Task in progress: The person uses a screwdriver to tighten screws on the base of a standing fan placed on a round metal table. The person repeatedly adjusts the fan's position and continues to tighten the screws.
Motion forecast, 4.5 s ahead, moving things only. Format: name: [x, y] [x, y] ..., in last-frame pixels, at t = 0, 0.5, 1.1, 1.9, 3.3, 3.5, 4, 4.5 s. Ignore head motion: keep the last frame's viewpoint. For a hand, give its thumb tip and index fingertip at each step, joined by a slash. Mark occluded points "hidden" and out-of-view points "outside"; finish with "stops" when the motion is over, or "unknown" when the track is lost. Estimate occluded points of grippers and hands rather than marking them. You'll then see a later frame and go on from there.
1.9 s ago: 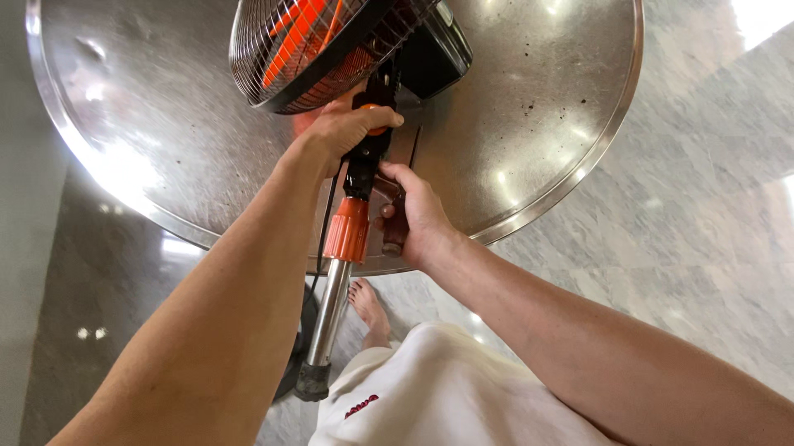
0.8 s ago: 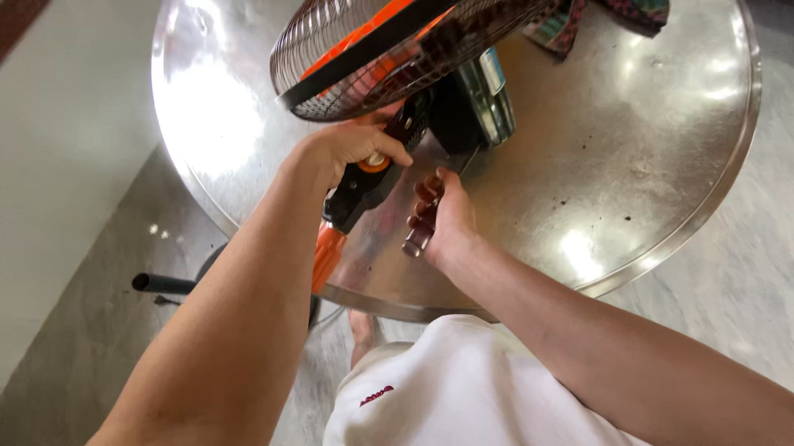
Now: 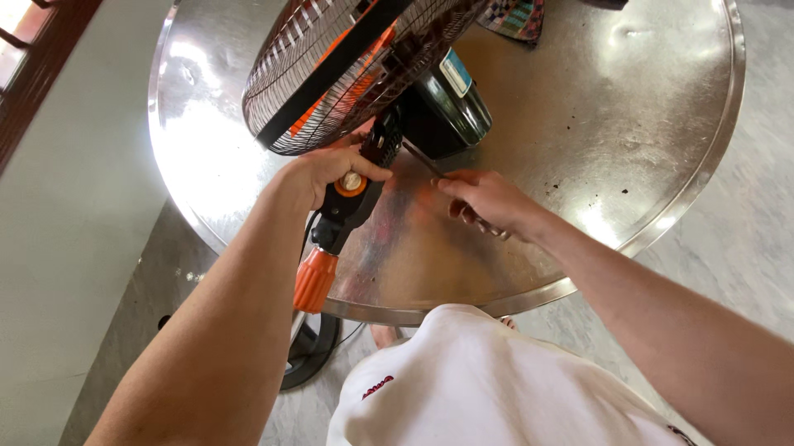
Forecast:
black and orange electric fan: [378, 102] [375, 98] [370, 89] stops
screwdriver with translucent handle: [452, 188] [456, 177] [455, 171] [455, 162] [454, 166] [461, 163] stops
left hand: [384, 174]/[382, 150] [382, 172]/[376, 143] [376, 163]/[376, 136] [366, 163]/[361, 136] [371, 161]/[365, 145] [372, 162]/[368, 149] [374, 163]/[369, 144] [374, 164]/[370, 151]
right hand: [444, 184]/[437, 188] [459, 188]/[446, 185] [459, 173]/[454, 187] [451, 188]/[451, 163] [461, 173]/[469, 178] [459, 184]/[477, 155] [460, 172]/[475, 153] [452, 171]/[467, 148]

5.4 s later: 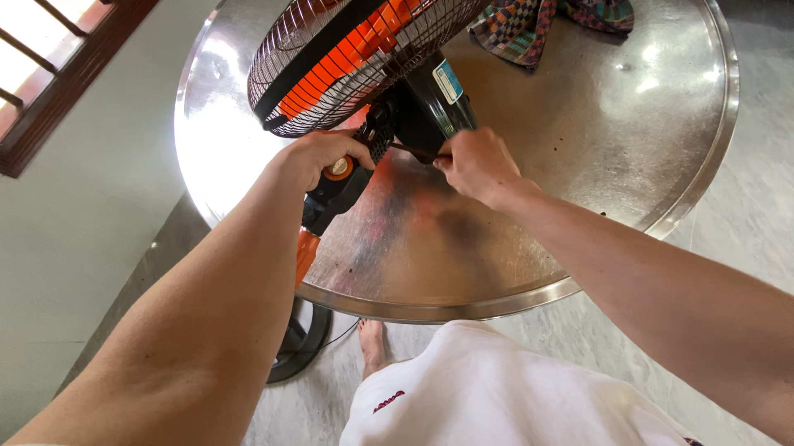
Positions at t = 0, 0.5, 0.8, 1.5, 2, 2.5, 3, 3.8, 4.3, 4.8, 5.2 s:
screwdriver with translucent handle: [447, 162] [445, 182] [441, 167] [489, 170] [457, 201] [452, 195] [448, 182] [451, 182] [455, 178] [458, 163] [454, 177]
right hand: [436, 163]/[438, 164] [422, 168]/[425, 179] [426, 173]/[444, 163] [442, 119]/[432, 150] [453, 198]/[436, 208] [452, 186]/[446, 200] [441, 197]/[446, 197] [469, 167]/[449, 190] [464, 170]/[470, 194] [464, 179]/[472, 160] [465, 195]/[473, 188]

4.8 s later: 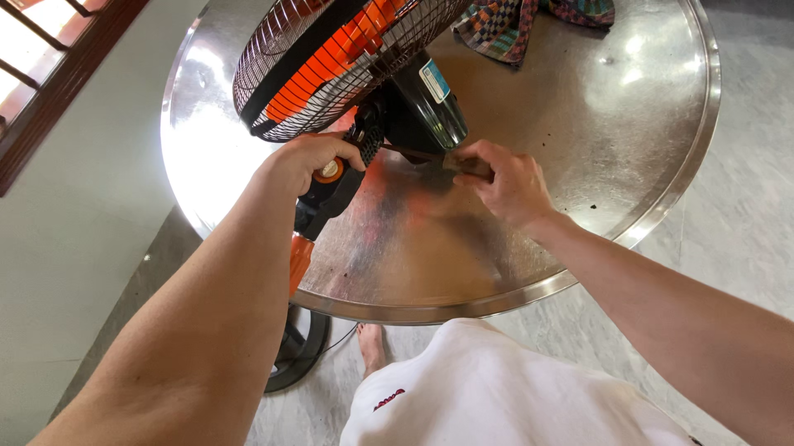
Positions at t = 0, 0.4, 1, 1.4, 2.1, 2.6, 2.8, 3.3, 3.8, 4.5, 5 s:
screwdriver with translucent handle: [448, 161] [444, 175] [442, 172] [445, 167] [444, 175] [444, 169] [442, 175] [438, 181] [440, 183] [444, 178] [442, 174]
right hand: [454, 177]/[462, 157] [456, 193]/[464, 186] [451, 180]/[455, 188] [456, 165]/[462, 186] [454, 192]/[468, 170] [446, 194]/[460, 171] [440, 167]/[449, 196] [436, 169]/[442, 200] [432, 181]/[449, 199] [445, 173]/[444, 186] [442, 170]/[443, 183]

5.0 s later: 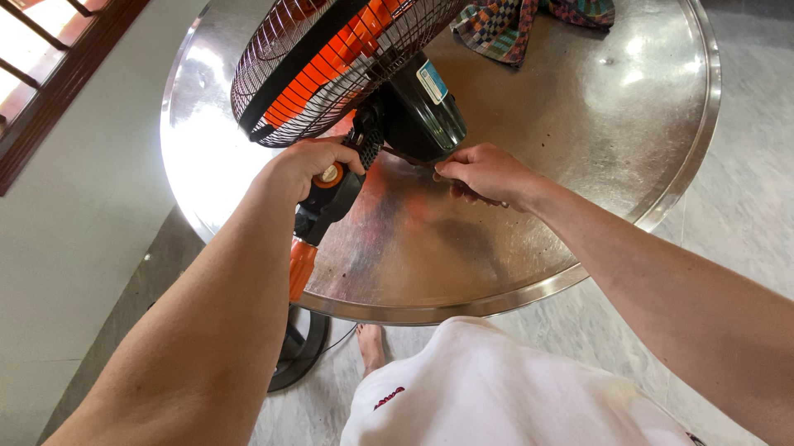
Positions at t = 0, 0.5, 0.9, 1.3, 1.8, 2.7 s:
right hand: [442, 169]/[442, 183] [433, 184]/[442, 147] [433, 180]/[428, 172] [444, 184]/[449, 134] [451, 174]/[451, 192] [483, 173]/[474, 190]

